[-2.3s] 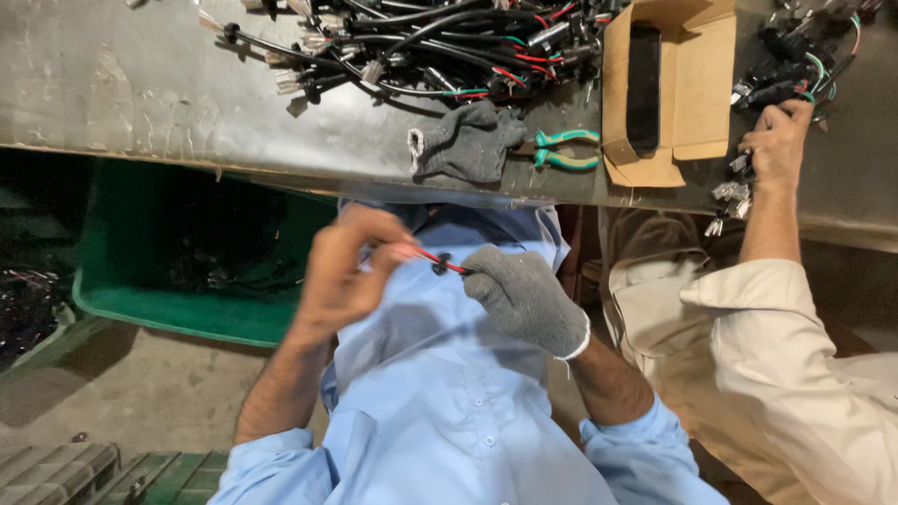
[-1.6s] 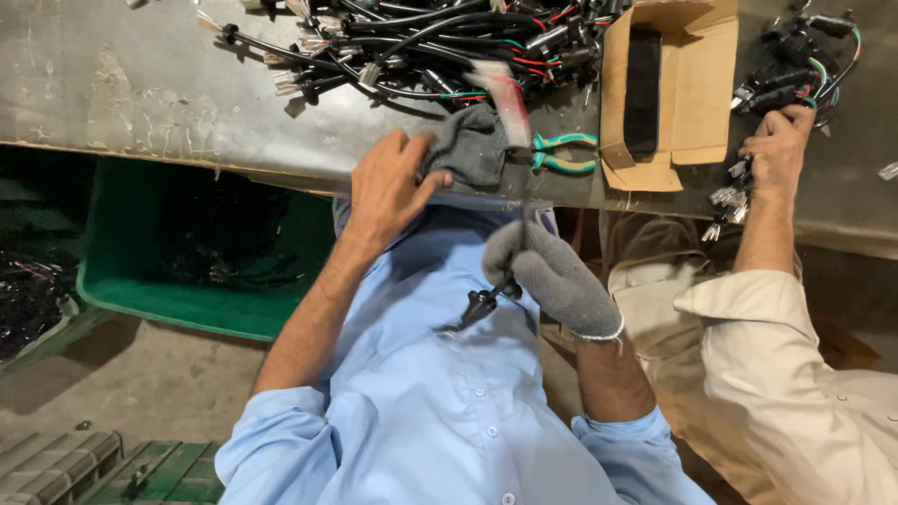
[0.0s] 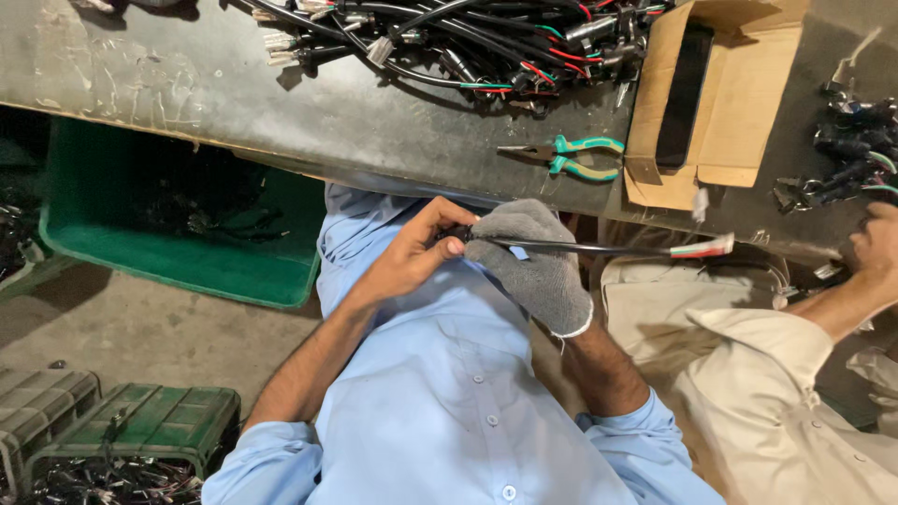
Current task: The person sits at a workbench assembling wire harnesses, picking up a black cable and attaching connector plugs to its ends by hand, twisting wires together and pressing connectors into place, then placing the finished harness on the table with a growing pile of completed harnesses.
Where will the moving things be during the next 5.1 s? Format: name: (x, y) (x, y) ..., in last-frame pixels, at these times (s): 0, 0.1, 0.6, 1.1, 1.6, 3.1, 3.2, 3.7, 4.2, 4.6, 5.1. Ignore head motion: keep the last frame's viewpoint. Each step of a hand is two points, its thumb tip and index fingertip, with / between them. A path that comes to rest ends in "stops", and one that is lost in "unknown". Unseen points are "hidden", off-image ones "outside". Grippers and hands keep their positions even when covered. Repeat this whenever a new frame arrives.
green-handled pliers: (564, 156) (564, 156) (564, 156) (546, 180) (508, 226) (470, 241) (466, 243) (464, 243) (460, 239) (479, 241) (466, 230)
black wire harness: (582, 248) (586, 256) (534, 195) (516, 134) (539, 194) (503, 167) (501, 170) (509, 189) (502, 194) (560, 177) (470, 156)
left hand: (461, 244)/(469, 223) (461, 244)/(467, 224) (456, 232)/(460, 214) (437, 186)/(431, 159) (444, 251)/(443, 221) (441, 234)/(420, 206) (443, 234)/(423, 206) (434, 226)/(426, 198) (445, 235)/(430, 202) (452, 232)/(447, 215) (399, 226)/(377, 206)
right hand: (470, 253)/(485, 231) (468, 254)/(485, 232) (465, 224)/(474, 216) (492, 10)/outside (481, 207)/(473, 214) (458, 253)/(474, 238) (453, 259)/(471, 243) (449, 253)/(466, 241) (442, 242)/(459, 224) (457, 248)/(466, 233) (448, 245)/(456, 220)

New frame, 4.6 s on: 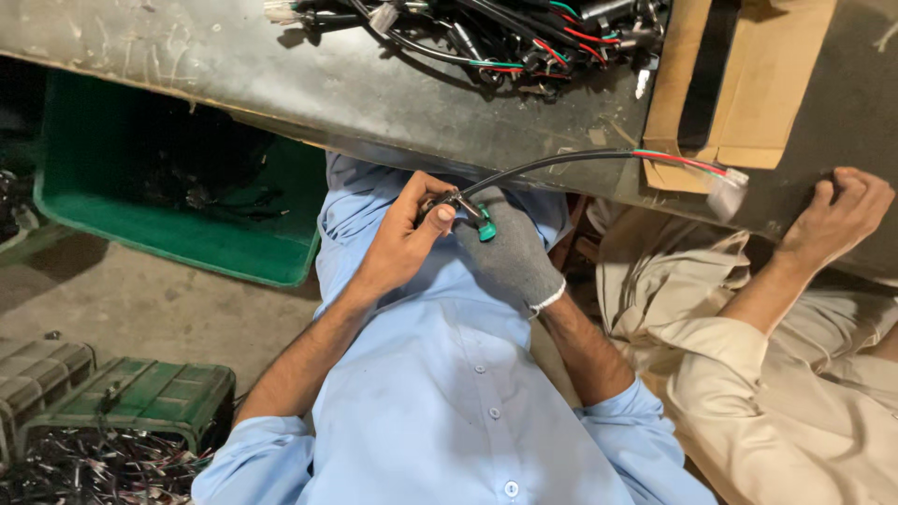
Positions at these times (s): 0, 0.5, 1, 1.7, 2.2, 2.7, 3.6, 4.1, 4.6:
green-handled pliers: (481, 222) (469, 209) (514, 136) (563, 145) (525, 135) (525, 135) (525, 135) (525, 135) (517, 183)
black wire harness: (568, 157) (476, 133) hidden hidden hidden hidden hidden hidden hidden
black wire harness: hidden hidden hidden (437, 75) (581, 127) (517, 187) (438, 194) (491, 248) (525, 232)
left hand: (454, 210)/(450, 193) (400, 202)/(378, 182) (369, 64)/(362, 58) (493, 173)/(534, 155) (490, 215)/(492, 185) (469, 171)/(453, 200) (385, 136)/(361, 124) (452, 212)/(446, 179) (457, 225)/(454, 184)
right hand: (458, 228)/(468, 213) (449, 224)/(459, 199) (476, 147)/(511, 110) (500, 173)/(542, 126) (568, 143)/(554, 128) (481, 235)/(463, 240) (464, 230)/(461, 208) (460, 259)/(477, 235) (498, 187)/(516, 159)

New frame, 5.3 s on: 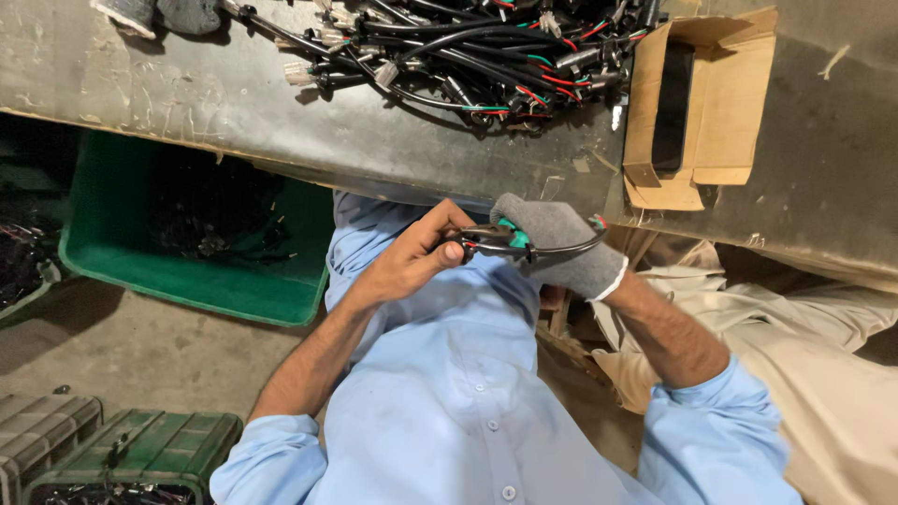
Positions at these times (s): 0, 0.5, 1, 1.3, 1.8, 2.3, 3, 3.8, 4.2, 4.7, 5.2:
green-handled pliers: (511, 236) (518, 205) (551, 140) (551, 140) (551, 140) (551, 140) (533, 184) (477, 249) (486, 251) (475, 266) (465, 261)
black wire harness: (540, 252) (542, 248) (521, 216) (583, 194) (578, 173) (565, 164) (538, 152) (534, 197) (525, 217) (502, 181) (503, 182)
left hand: (460, 247)/(468, 240) (458, 242)/(466, 222) (459, 221)/(458, 216) (471, 238)/(471, 214) (470, 244)/(471, 218) (477, 245)/(478, 219) (438, 199)/(446, 188) (455, 268)/(448, 239) (454, 263)/(451, 244) (453, 251)/(435, 224) (445, 239)/(435, 212)
right hand: (511, 250)/(504, 220) (507, 216)/(509, 183) (503, 224)/(497, 201) (514, 225)/(510, 221) (473, 245)/(488, 222) (485, 237)/(498, 210) (497, 220)/(544, 168) (461, 255)/(465, 225) (468, 253)/(472, 237) (458, 277)/(479, 265) (454, 274)/(468, 257)

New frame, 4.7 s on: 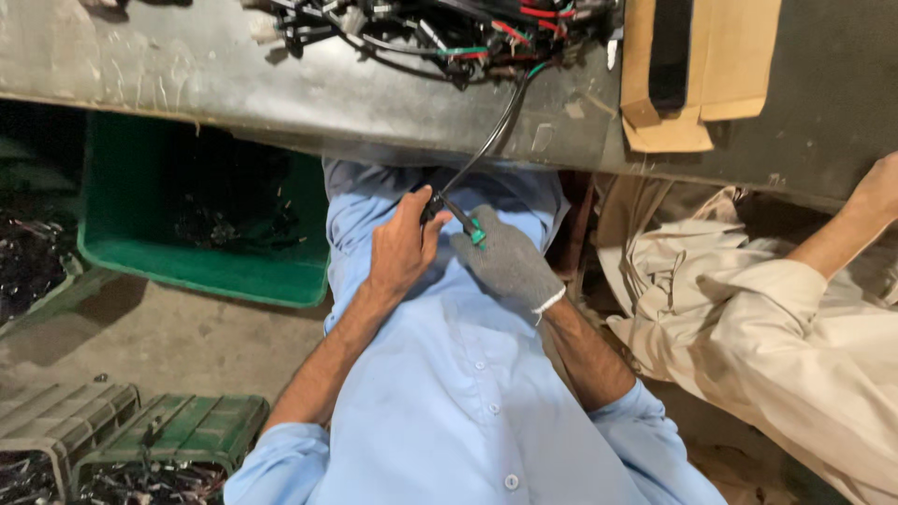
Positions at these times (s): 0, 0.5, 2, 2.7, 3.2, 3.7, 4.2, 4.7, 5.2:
green-handled pliers: (471, 229) (461, 224) (493, 127) (491, 126) (505, 118) stops
black wire harness: (494, 136) (494, 137) (193, 240) hidden hidden hidden hidden hidden hidden
black wire harness: hidden hidden hidden outside (530, 15) (434, 183) (409, 147) (552, 191) (580, 156)
left hand: (449, 215)/(429, 189) (440, 204)/(426, 175) (303, 182)/(239, 168) outside (456, 76)/(475, 64) (388, 156)/(377, 157) (306, 153)/(297, 111) (451, 203)/(448, 183) (463, 212)/(470, 192)
right hand: (455, 242)/(478, 229) (451, 239)/(466, 222) (466, 139)/(490, 102) (463, 139)/(487, 102) (501, 109)/(575, 42) (470, 205)/(473, 191) (477, 188)/(478, 183) (480, 193)/(474, 176) (467, 216)/(480, 197)

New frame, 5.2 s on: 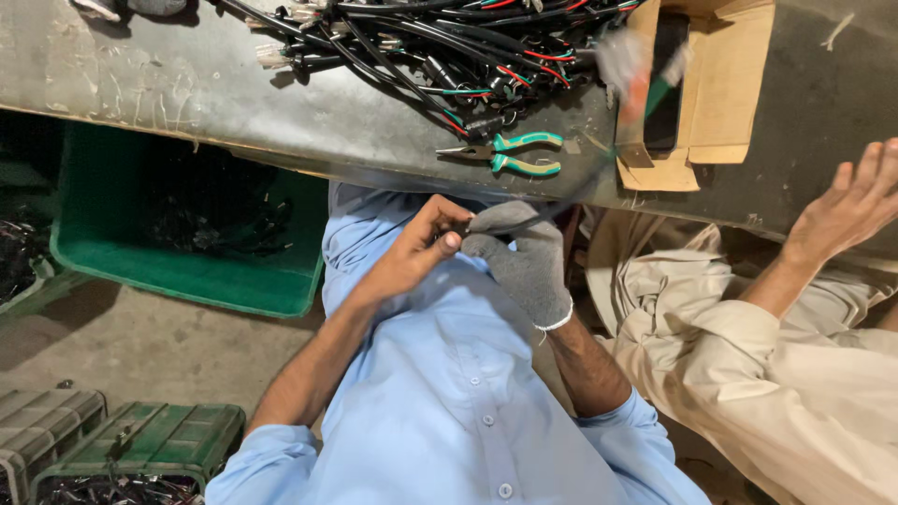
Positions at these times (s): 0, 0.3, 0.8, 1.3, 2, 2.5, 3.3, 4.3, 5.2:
green-handled pliers: (501, 153) (501, 153) (501, 153) (516, 231) (482, 239) (472, 253) (462, 233) (482, 213) (518, 153)
black wire harness: (575, 189) (561, 161) (542, 155) (520, 159) (530, 168) (506, 156) (518, 150) (390, 186) hidden
left hand: (458, 237)/(466, 217) (473, 240)/(479, 224) (468, 235)/(473, 216) (450, 242)/(435, 205) (452, 245)/(451, 229) (452, 240)/(433, 215) (445, 222)/(431, 190) (359, 213)/(335, 187) (415, 72)/(434, 52)
right hand: (464, 243)/(478, 225) (477, 233)/(489, 225) (476, 224)/(481, 218) (484, 221)/(498, 213) (472, 244)/(471, 222) (457, 264)/(471, 250) (445, 244)/(463, 233) (478, 219)/(479, 197) (522, 149)/(542, 97)

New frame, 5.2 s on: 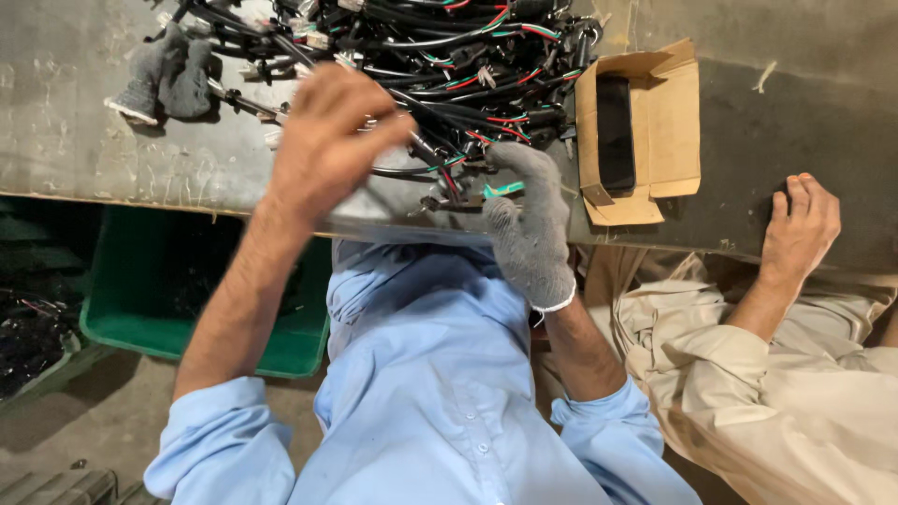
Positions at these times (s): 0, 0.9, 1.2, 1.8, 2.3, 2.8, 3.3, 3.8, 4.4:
green-handled pliers: (491, 198) (491, 198) (491, 198) (491, 198) (491, 198) (491, 198) (491, 198) (499, 237) (460, 279)
black wire harness: (393, 101) (483, 220) (421, 238) (419, 251) (526, 210) (550, 226) (521, 218) (489, 199) (500, 223)
left hand: (395, 143)/(408, 127) (454, 238)/(454, 261) (399, 250)/(397, 229) (366, 224)/(351, 226) (445, 273)/(444, 259) (442, 283)/(451, 267) (448, 274)/(454, 260) (431, 260)/(428, 236) (436, 279)/(432, 270)
right hand: (488, 197)/(502, 154) (471, 259)/(454, 258) (466, 266)/(457, 256) (453, 279)/(449, 261) (478, 245)/(468, 245) (444, 296)/(450, 271) (448, 275)/(460, 263) (468, 254)/(505, 214) (449, 287)/(447, 273)

